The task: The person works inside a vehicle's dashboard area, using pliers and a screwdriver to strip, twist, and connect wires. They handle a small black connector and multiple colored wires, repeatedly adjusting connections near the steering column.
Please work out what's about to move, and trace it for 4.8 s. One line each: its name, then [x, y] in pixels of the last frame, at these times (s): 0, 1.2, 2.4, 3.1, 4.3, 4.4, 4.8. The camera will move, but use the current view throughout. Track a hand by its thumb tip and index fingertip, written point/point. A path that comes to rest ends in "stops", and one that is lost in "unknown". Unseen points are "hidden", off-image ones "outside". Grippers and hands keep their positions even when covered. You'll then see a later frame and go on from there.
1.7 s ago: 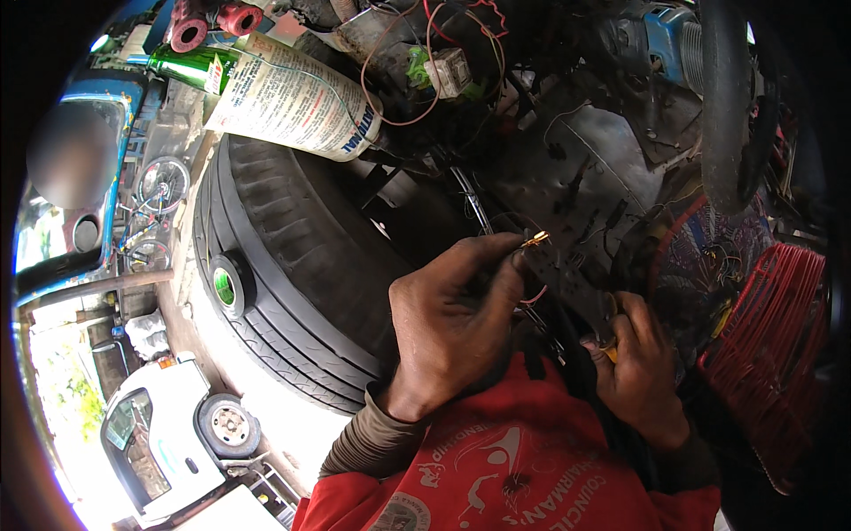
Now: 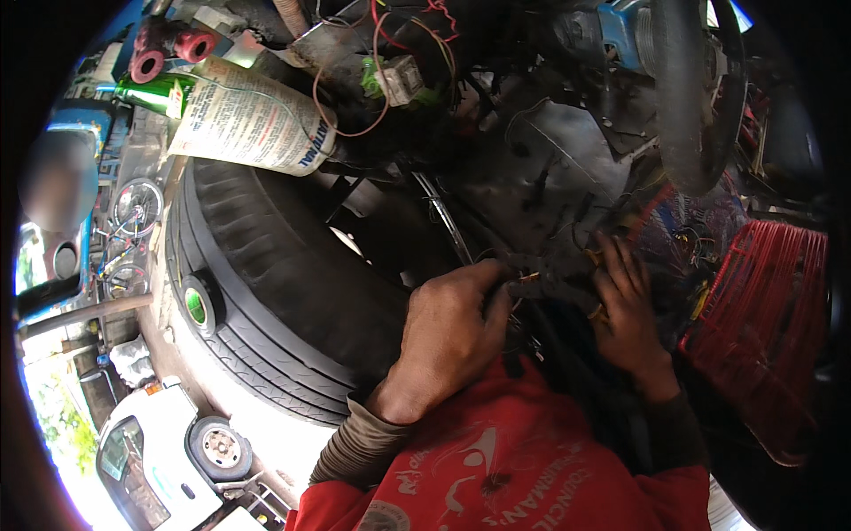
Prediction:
yellow-handled wire stripper/crimper: [574, 285] [679, 275] stops
small yellow-and-black cutting pliers: [701, 300] [701, 300] [711, 287] [726, 290] [548, 302] [547, 296] [535, 281]
thin pink wire with brass end: [513, 303] [534, 258] [541, 266] [484, 243] [456, 227] [458, 224] [460, 220]
left hand: [496, 288]/[501, 269] [491, 226]/[483, 220] [547, 306]/[549, 290] [540, 284]/[530, 279] [518, 242]/[509, 230] [520, 244]/[513, 232] [505, 246]/[499, 232]
right hand: [599, 306]/[598, 267] [558, 268]/[572, 236] [713, 276]/[715, 280] [735, 269]/[731, 273] [535, 312]/[533, 305] [536, 306]/[532, 299] [520, 290]/[512, 295]

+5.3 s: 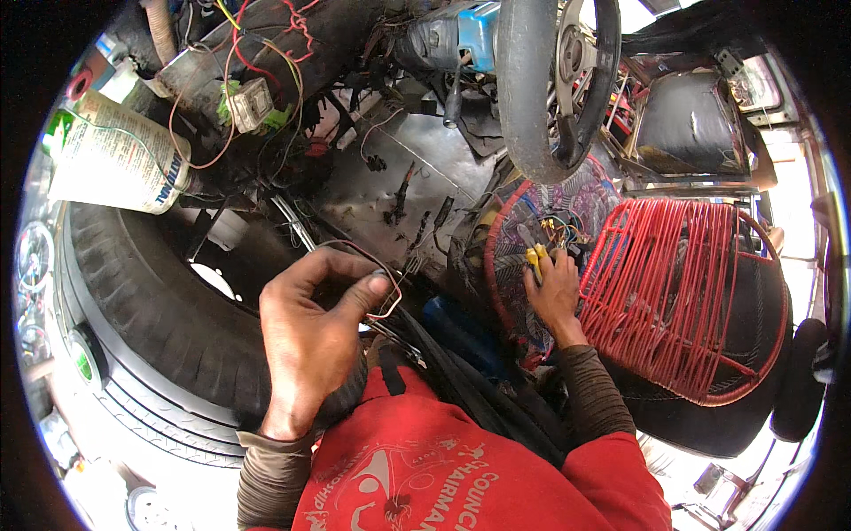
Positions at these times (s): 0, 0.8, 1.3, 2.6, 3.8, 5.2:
yellow-handled wire stripper/crimper: [553, 263] [559, 257] [572, 270] hidden [424, 488] [271, 488]
thin pink wire with brass end: [395, 292] [275, 289] [310, 437] outside [314, 518] outside
left hand: [383, 279]/[375, 276] [392, 270]/[388, 262] outside outside [287, 516]/[304, 500] [265, 506]/[259, 498]
right hand: [526, 272]/[541, 260] [556, 292]/[565, 260] [559, 284]/[571, 253] [538, 341]/[520, 329] [480, 506]/[393, 474] [326, 488]/[312, 479]

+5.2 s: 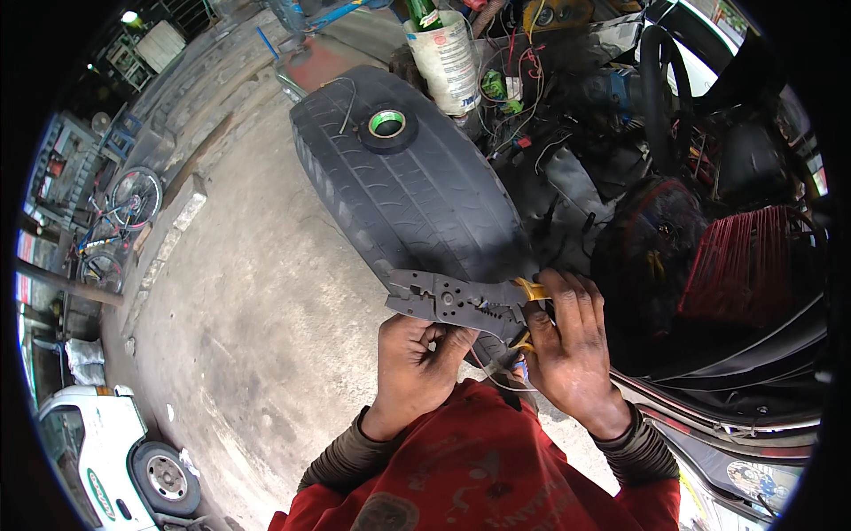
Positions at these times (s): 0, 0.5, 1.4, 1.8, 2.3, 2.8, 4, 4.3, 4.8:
yellow-handled wire stripper/crimper: [489, 308] [490, 304] [369, 93] [378, 84] stops
thin pink wire with brass end: [503, 382] [493, 387] [499, 400] [498, 354] [522, 335] [523, 331] hidden hidden [511, 398]
left hand: [476, 325]/[478, 309] [483, 317]/[481, 310] [422, 331]/[422, 318] [394, 334]/[391, 318] [435, 296]/[431, 300] [444, 294]/[442, 296] [557, 362]/[555, 351] [553, 342]/[551, 331] [534, 326]/[531, 309]
right hand: [533, 334]/[533, 307] [528, 348]/[541, 320] [394, 104]/[399, 88] [553, 162]/[551, 156] [667, 243]/[669, 238] [678, 233]/[679, 230] [542, 375]/[564, 357] [563, 372]/[584, 352] [575, 318]/[574, 290]

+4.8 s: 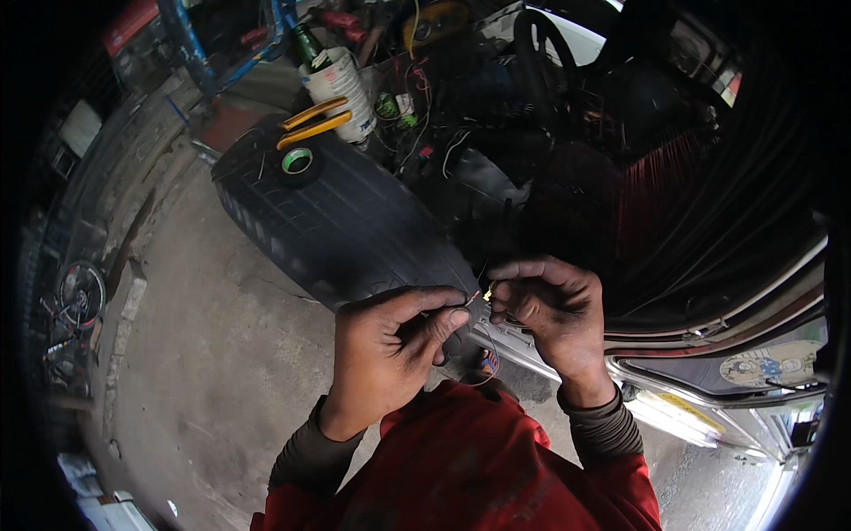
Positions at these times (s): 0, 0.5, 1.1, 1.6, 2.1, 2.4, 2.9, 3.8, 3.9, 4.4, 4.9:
yellow-handled wire stripper/crimper: [283, 137] [283, 137] [283, 137] [284, 138] [329, 111] [467, 282] [450, 278] [430, 277] [427, 280] [424, 263] [428, 288]
thin pink wire with brass end: [468, 384] [454, 380] [450, 371] [398, 362] [341, 405] [345, 405] [376, 395] [370, 379] [373, 373] [389, 372] [392, 377]
small brass terminal connector: [488, 293] [437, 277] [418, 269] [369, 287] [302, 309] [305, 281] [350, 281] [341, 254] [340, 248] [367, 262] [375, 265]
left hand: [466, 313]/[459, 299] [432, 299]/[420, 284] [412, 288]/[409, 276] [365, 309]/[361, 298] [308, 329]/[305, 319] [305, 304]/[309, 294] [341, 304]/[346, 291] [338, 276]/[325, 264] [337, 270]/[322, 257] [356, 287]/[348, 269] [362, 291]/[350, 281]
right hand: [501, 295]/[493, 271] [448, 276]/[437, 255] [428, 273]/[417, 256] [328, 135]/[314, 114] [381, 132]/[366, 101] [461, 298]/[469, 303] [507, 299]/[486, 266] [491, 308]/[480, 274] [480, 321]/[473, 277] [492, 285]/[470, 247] [458, 317]/[468, 283]

